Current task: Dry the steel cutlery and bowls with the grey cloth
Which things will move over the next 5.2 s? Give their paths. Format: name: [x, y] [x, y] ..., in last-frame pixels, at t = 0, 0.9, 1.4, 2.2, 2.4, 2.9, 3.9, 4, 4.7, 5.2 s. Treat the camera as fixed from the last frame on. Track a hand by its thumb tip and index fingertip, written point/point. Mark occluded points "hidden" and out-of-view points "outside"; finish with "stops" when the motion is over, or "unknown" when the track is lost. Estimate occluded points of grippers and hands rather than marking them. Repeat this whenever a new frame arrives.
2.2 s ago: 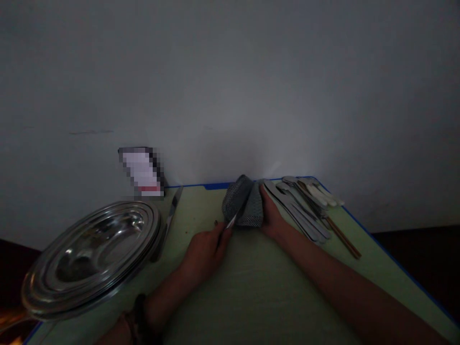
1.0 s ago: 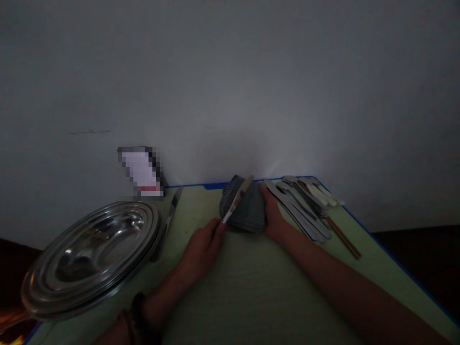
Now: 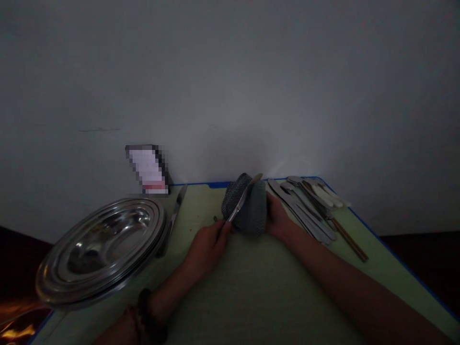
grey cloth: [246, 204] [244, 206] [246, 204] [279, 185] [258, 191] [237, 216] [237, 218] [235, 219] [275, 224] [286, 231]
steel table knife: [233, 216] [234, 223] [235, 226] [265, 219] [252, 225] [242, 211] [239, 214] [238, 215] [236, 205] [254, 225]
left hand: [229, 225]/[233, 235] [232, 230]/[231, 245] [235, 233]/[234, 244] [243, 269]/[235, 276] [242, 254]/[238, 269] [239, 252]/[239, 254] [234, 231]/[233, 252] [232, 227]/[230, 250] [212, 209]/[211, 203] [234, 226]/[228, 233]
right hand: [254, 190]/[250, 194] [251, 193]/[246, 199] [254, 188]/[249, 194] [294, 162]/[283, 170] [273, 174]/[262, 187] [245, 198]/[243, 212] [242, 203]/[237, 212] [239, 205]/[235, 214] [256, 216]/[255, 218] [268, 228]/[277, 229]

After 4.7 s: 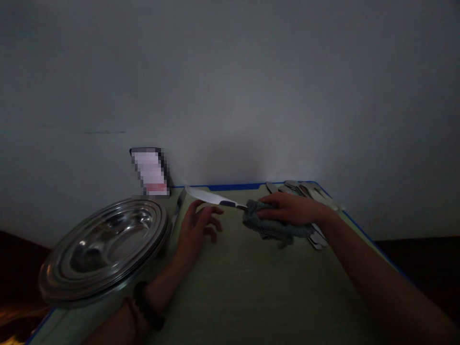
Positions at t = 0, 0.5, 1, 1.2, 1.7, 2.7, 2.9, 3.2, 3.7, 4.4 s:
grey cloth: [275, 223] [285, 230] [316, 217] [309, 222] [310, 209] [312, 216] [286, 235] [296, 227] [299, 227] [314, 218]
steel table knife: [237, 205] [254, 224] [264, 215] [264, 220] [254, 210] [259, 214] [256, 229] [261, 223] [262, 222] [256, 211]
left hand: [215, 209]/[213, 203] [235, 226]/[229, 232] [227, 221]/[227, 229] [229, 223]/[229, 231] [223, 216]/[224, 224] [222, 221]/[221, 234] [228, 227]/[226, 240] [220, 220]/[212, 239] [231, 224]/[226, 240] [209, 204]/[209, 223]
right hand: [256, 215]/[256, 218] [267, 227]/[276, 229] [295, 214]/[293, 217] [287, 220]/[288, 222] [286, 207]/[284, 208] [285, 211]/[286, 215] [266, 232]/[273, 233] [276, 223]/[280, 225] [274, 223]/[280, 227] [286, 210]/[290, 221]

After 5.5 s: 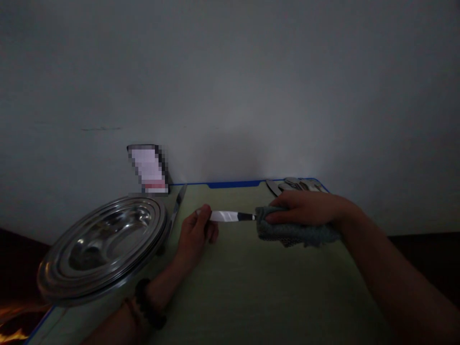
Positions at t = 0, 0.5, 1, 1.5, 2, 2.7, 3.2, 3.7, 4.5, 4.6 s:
grey cloth: [295, 229] [259, 197] [248, 200] [282, 171] [263, 178] [292, 158] [237, 205] [258, 186] [252, 189] [268, 176]
steel table knife: [252, 217] [259, 182] [251, 200] [265, 206] [250, 211] [241, 194] [239, 203] [248, 214] [246, 202] [251, 202]
left hand: [209, 205]/[209, 227] [225, 220]/[227, 235] [243, 239]/[239, 258] [245, 247]/[250, 254] [243, 237]/[243, 249] [231, 220]/[234, 233] [238, 227]/[239, 238] [241, 233]/[239, 247] [232, 223]/[236, 228] [234, 227]/[237, 231]
right hand: [265, 222]/[275, 231] [256, 172]/[249, 184] [260, 177]/[250, 184] [304, 150]/[285, 157] [279, 163]/[261, 175] [311, 151]/[291, 146] [246, 190]/[238, 200] [268, 175]/[258, 186] [262, 176]/[253, 183] [280, 163]/[268, 170]

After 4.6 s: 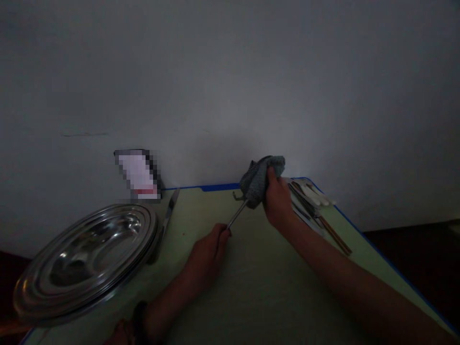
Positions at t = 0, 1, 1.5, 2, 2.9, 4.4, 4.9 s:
grey cloth: [259, 179] [268, 182] [243, 201] [243, 201] [251, 214] stops
steel table knife: [243, 205] [246, 212] [238, 216] [232, 237] [211, 206] [291, 206] [289, 207]
left hand: [227, 231]/[230, 235] [229, 238]/[232, 237] [226, 237]/[230, 237] [234, 242]/[237, 254] [230, 216]/[233, 217] [250, 225]/[253, 220] [250, 225]/[252, 219]
right hand: [270, 166]/[259, 173] [275, 168]/[264, 175] [249, 186]/[241, 194] [252, 182]/[246, 188] [241, 223]/[236, 232] [302, 211]/[292, 201] [302, 216]/[294, 206]

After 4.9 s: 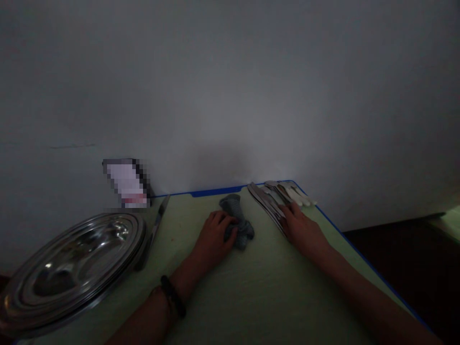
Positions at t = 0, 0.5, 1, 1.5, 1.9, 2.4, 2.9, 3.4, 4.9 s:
grey cloth: [236, 219] [236, 219] [221, 208] [231, 201] [241, 196] [241, 200] [227, 192] [225, 197] [229, 202]
steel table knife: [154, 231] [154, 231] [154, 231] [195, 239] [208, 240] [201, 240] [197, 241] stops
left hand: [235, 229]/[238, 223] [208, 234]/[205, 219] [196, 238]/[186, 222] [192, 251]/[194, 233] [196, 257]/[200, 250] [189, 252]/[195, 247] [209, 194]/[213, 176] [202, 181]/[200, 169] [204, 217]/[206, 214]
right hand: [284, 218]/[278, 209] [245, 235]/[243, 215] [231, 222]/[226, 209] [241, 208]/[234, 202] [256, 196]/[251, 195] [252, 204]/[251, 196] [246, 184]/[240, 180] [249, 194]/[235, 183] [260, 168]/[260, 168]

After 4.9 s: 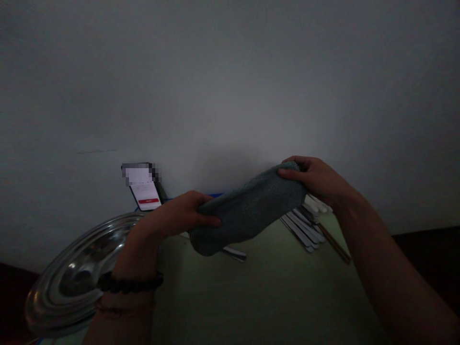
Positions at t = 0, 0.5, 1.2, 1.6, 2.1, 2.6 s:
grey cloth: [249, 208] [239, 213] [260, 207] [264, 203] [266, 199] [253, 195]
steel table knife: [221, 248] [221, 248] [221, 248] [222, 266] [209, 264] [223, 221]
left hand: [221, 222]/[222, 218] [234, 187]/[237, 206] [230, 212]/[230, 211] [239, 270]/[240, 271] [199, 269]/[202, 260] [226, 217]/[230, 221]
right hand: [278, 172]/[277, 172] [240, 195]/[240, 192] [252, 200]/[252, 194] [256, 196]/[257, 192] [259, 193]/[262, 188] [254, 185]/[254, 183]

